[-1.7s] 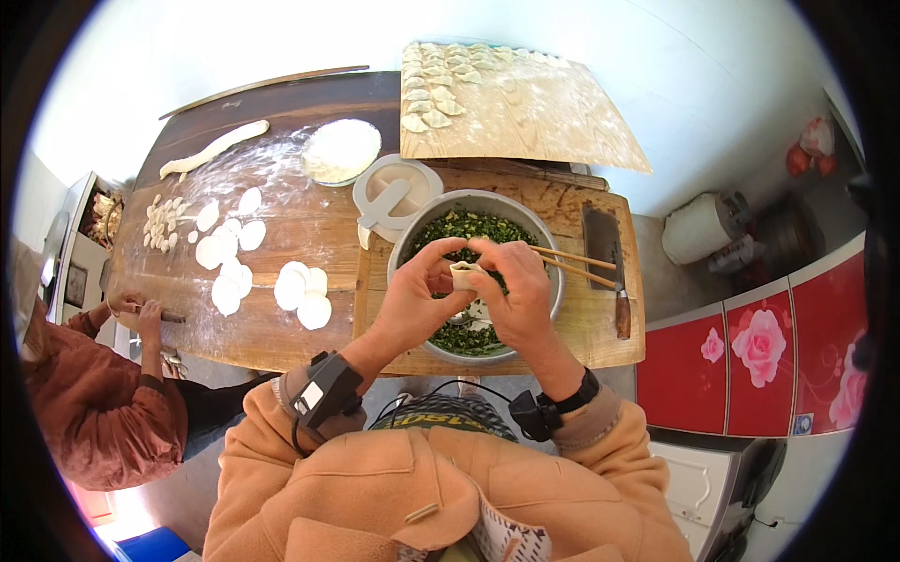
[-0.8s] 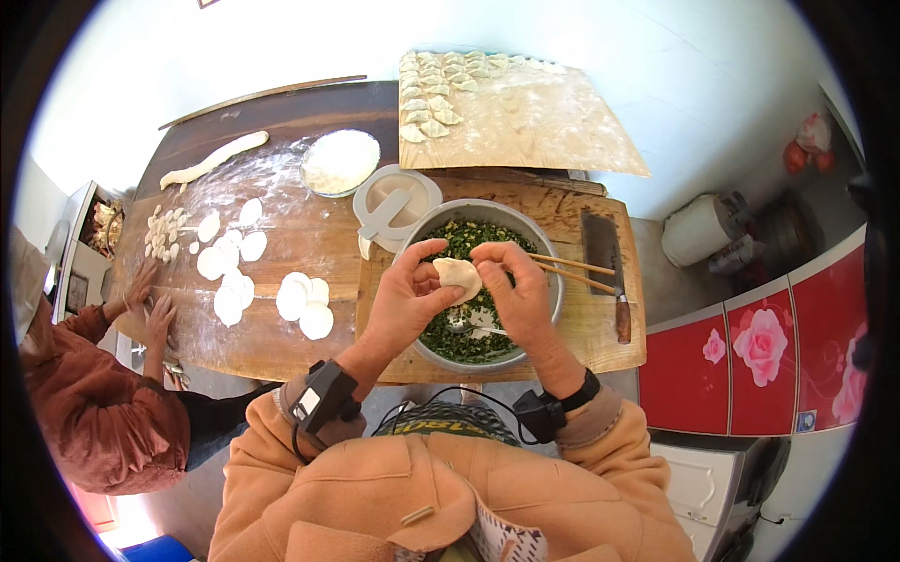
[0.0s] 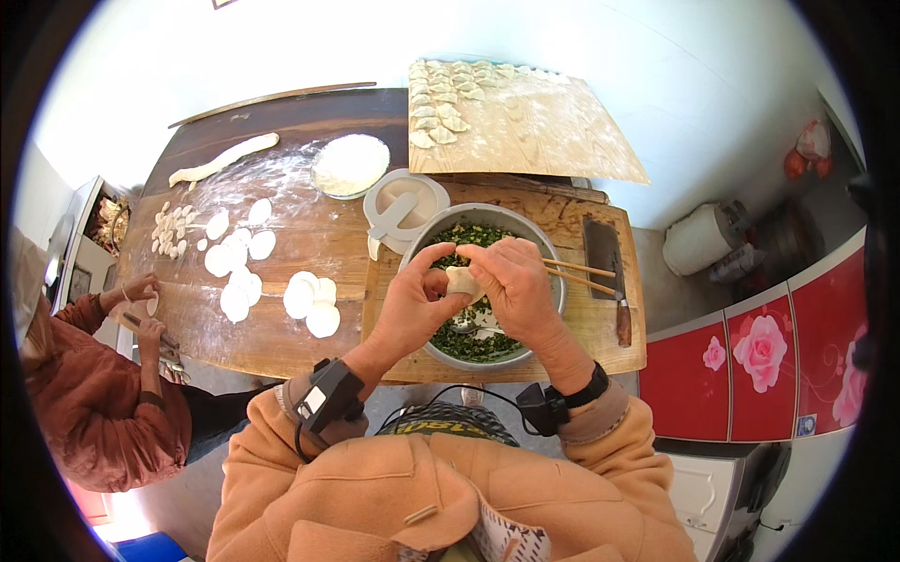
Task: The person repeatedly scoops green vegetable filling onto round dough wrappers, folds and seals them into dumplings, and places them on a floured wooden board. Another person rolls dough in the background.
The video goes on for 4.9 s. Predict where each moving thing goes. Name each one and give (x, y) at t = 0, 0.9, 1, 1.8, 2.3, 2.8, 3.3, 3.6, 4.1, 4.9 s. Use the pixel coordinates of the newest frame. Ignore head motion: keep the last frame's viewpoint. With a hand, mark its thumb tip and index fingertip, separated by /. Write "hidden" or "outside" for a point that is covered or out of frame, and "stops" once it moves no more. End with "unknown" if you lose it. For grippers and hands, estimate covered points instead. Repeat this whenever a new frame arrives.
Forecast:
white dumpling: (463, 281) hidden hidden (700, 289) (740, 180) (672, 95) (595, 86) (579, 81) stops
left hand: (466, 300)/(454, 248) (465, 268)/(493, 279) (471, 276)/(495, 282) (634, 291)/(635, 294) (629, 388)/(617, 371) (642, 397)/(636, 399) (641, 351)/(634, 357) (637, 335)/(630, 342) (639, 330)/(630, 337) (391, 343)/(377, 340)
right hand: (471, 270)/(473, 268) (479, 315)/(470, 296) (483, 320)/(473, 302) (661, 270)/(644, 271) (716, 169)/(706, 152) (645, 85)/(632, 76) (576, 89)/(574, 84) (564, 85)/(563, 81) (565, 88)/(561, 80) (704, 201)/(700, 198)

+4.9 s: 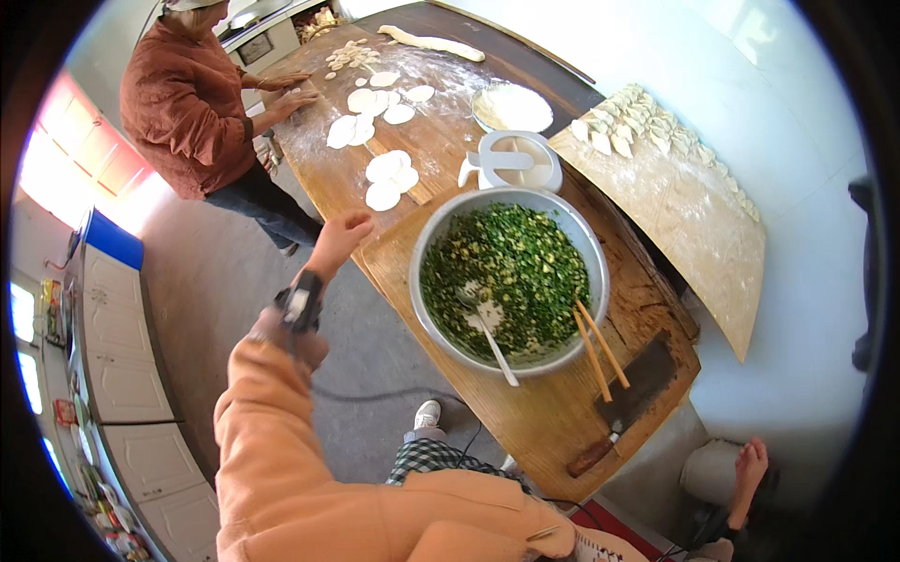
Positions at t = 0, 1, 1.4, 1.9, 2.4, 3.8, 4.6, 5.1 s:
dough wrapper / dumpling: hidden hidden hidden hidden hidden (397, 252) (382, 250) (434, 239)
stack of round dough wrappers: (387, 169) (382, 167) (368, 234) (403, 267) (400, 254) hidden (372, 217) (372, 217)
metal bowl of green filling: (509, 281) (509, 281) (509, 282) (524, 288) stops
metal spoon: (488, 334) (488, 334) (488, 334) (488, 334) (488, 334) (488, 334) (532, 311) (498, 311)
left hand: (371, 228)/(371, 222) (382, 158)/(388, 154) (364, 218)/(377, 216) (404, 254)/(413, 257) (400, 252)/(408, 239) (389, 232)/(399, 231) (379, 228)/(401, 234) (434, 211)/(452, 221)
right hand: (752, 446)/(753, 439) (564, 435)/(557, 421) (530, 359)/(522, 358) (556, 363)/(539, 364) (474, 412)/(456, 406) (410, 366)/(418, 349) (552, 343)/(548, 341) (514, 338)/(510, 335)

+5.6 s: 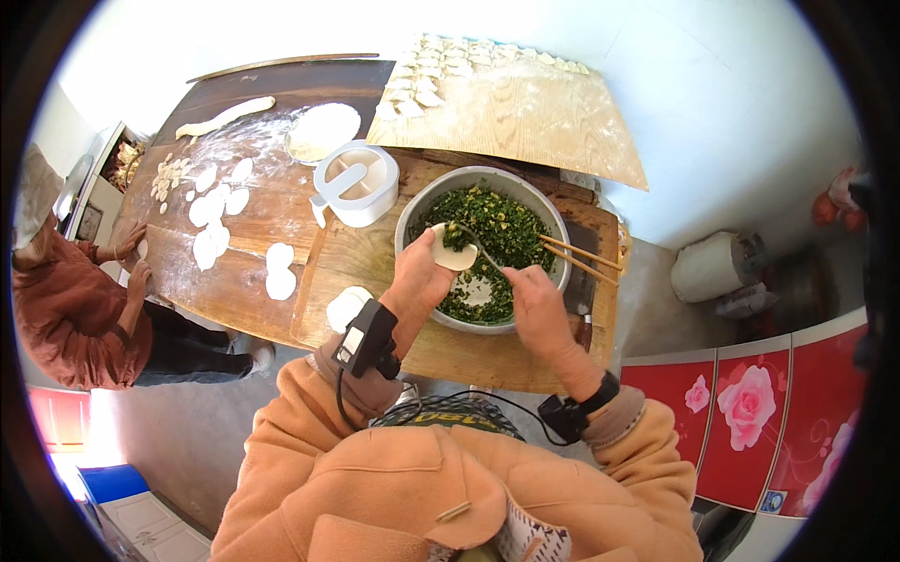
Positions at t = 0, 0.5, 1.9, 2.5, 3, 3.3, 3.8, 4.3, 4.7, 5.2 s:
dough wrapper / dumpling: (453, 249) (429, 239) (444, 258) (452, 263) (462, 270) (460, 274) (458, 273) (484, 266) (479, 262) (469, 244)
metal spoon: (481, 253) (495, 265) (513, 287) stops
left hand: (427, 230)/(448, 223) (402, 224)/(427, 217) (416, 234)/(450, 235) (428, 239)/(460, 241) (436, 243)/(467, 247) (456, 259)/(474, 243) (481, 289)/(469, 227) (489, 283)/(479, 208) (480, 278)/(474, 202) (448, 219)/(480, 235)
right hand: (517, 292)/(508, 271) (534, 311)/(522, 284) (469, 267)/(472, 263) (478, 265)/(480, 260) (478, 264)/(482, 262) (475, 266)/(474, 259) (480, 267)/(485, 262) (498, 260)/(503, 254) (497, 261)/(504, 253) (475, 250)/(483, 209)

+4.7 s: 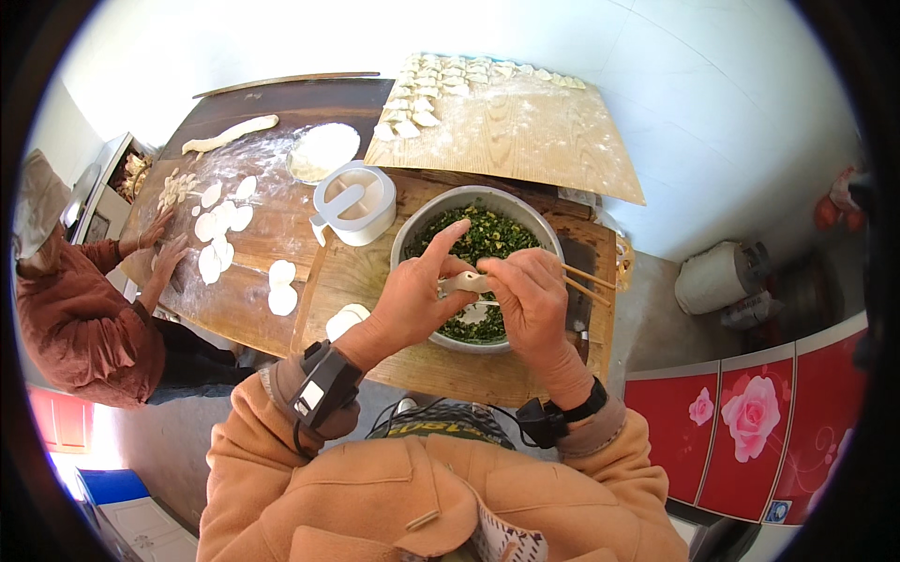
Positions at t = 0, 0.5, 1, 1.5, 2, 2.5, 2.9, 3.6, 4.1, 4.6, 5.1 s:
dough wrapper / dumpling: (468, 282) (460, 264) (425, 236) (392, 209) (395, 144) (381, 150) stops
dough wrapper / dumpling: hidden hidden hidden hidden (353, 331) (353, 331) (360, 327) (359, 314) (351, 305) (347, 296) (390, 307)
metal spoon: (509, 305) (509, 305) (509, 305) (509, 305) (509, 305) (509, 305) (509, 305) (509, 305) (509, 305) (478, 299) (458, 306)
left hand: (471, 298)/(464, 223) (440, 240)/(473, 255) (426, 242)/(453, 249) (363, 222)/(393, 226) (273, 298)/(281, 293) (321, 300)/(317, 289) (354, 326)/(353, 313) (360, 312)/(365, 294) (317, 276)/(367, 278) (336, 278)/(362, 270) (382, 288)/(403, 288)
right hand: (484, 281)/(491, 273) (465, 270)/(473, 230) (434, 287)/(423, 269) (396, 215)/(392, 202) (392, 153)/(407, 145) (419, 212)/(415, 208) (455, 300)/(447, 295) (378, 339)/(381, 306) (380, 316)/(381, 292) (501, 305)/(504, 305) (488, 316)/(482, 316)

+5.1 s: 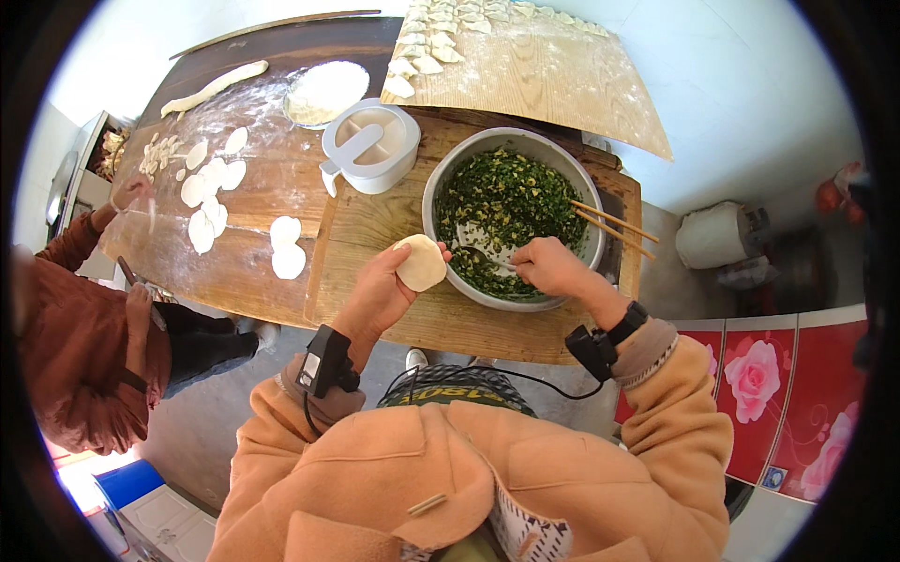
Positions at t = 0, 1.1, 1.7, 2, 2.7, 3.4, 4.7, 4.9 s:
dough wrapper / dumpling: (419, 263) (485, 212) (472, 205) (476, 209) (487, 219) (491, 238) stops
metal spoon: (492, 259) (515, 223) (522, 256) (588, 270) stops
left hand: (410, 243)/(432, 240) (456, 197)/(484, 189) (447, 185)/(472, 180) (453, 185)/(477, 183) (466, 194)/(492, 195) (493, 198)/(516, 219) (485, 215)/(513, 217) (480, 215)/(507, 217)
right hand: (521, 268)/(513, 268) (541, 280)/(535, 243) (554, 275)/(545, 266) (512, 253)/(495, 238) (514, 243)/(507, 232) (498, 224)/(500, 220) (513, 240)/(508, 224) (517, 240)/(516, 229)

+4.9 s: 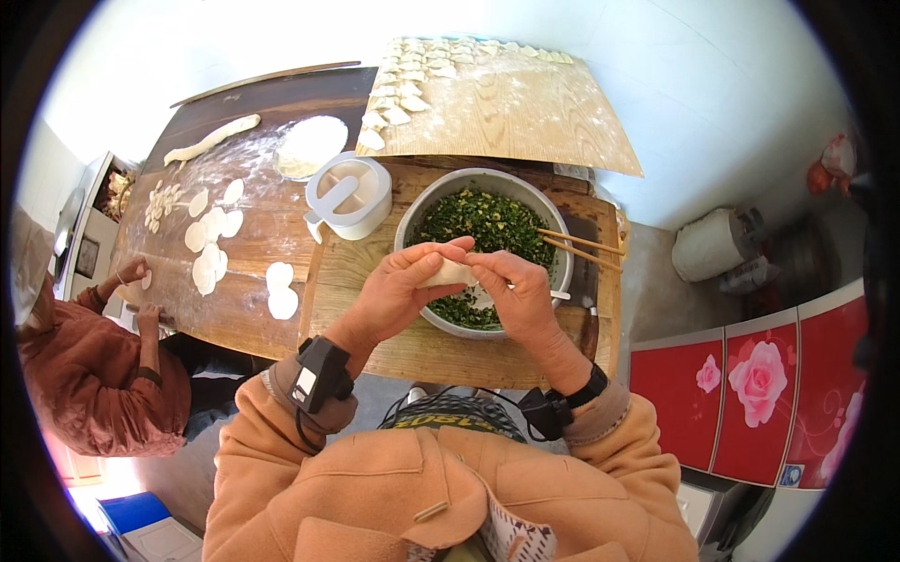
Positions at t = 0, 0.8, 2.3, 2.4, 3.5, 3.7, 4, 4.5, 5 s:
dough wrapper / dumpling: (450, 273) (447, 277) (429, 257) (440, 258) (676, 272) (704, 223) (685, 139) (585, 78) (568, 66)
left hand: (434, 253)/(461, 252) (466, 298)/(464, 241) (426, 241)/(463, 247) (423, 240)/(465, 247) (515, 324)/(538, 312) (498, 364)/(517, 351) (487, 384)/(499, 365) (566, 386)/(572, 364) (578, 359)/(579, 342)
right hand: (472, 273)/(470, 263) (461, 271)/(466, 266) (443, 277)/(437, 247) (442, 279)/(434, 250) (682, 262)/(669, 250) (699, 225)/(694, 210) (681, 142)/(675, 129) (583, 78)/(580, 74) (571, 69)/(571, 61)

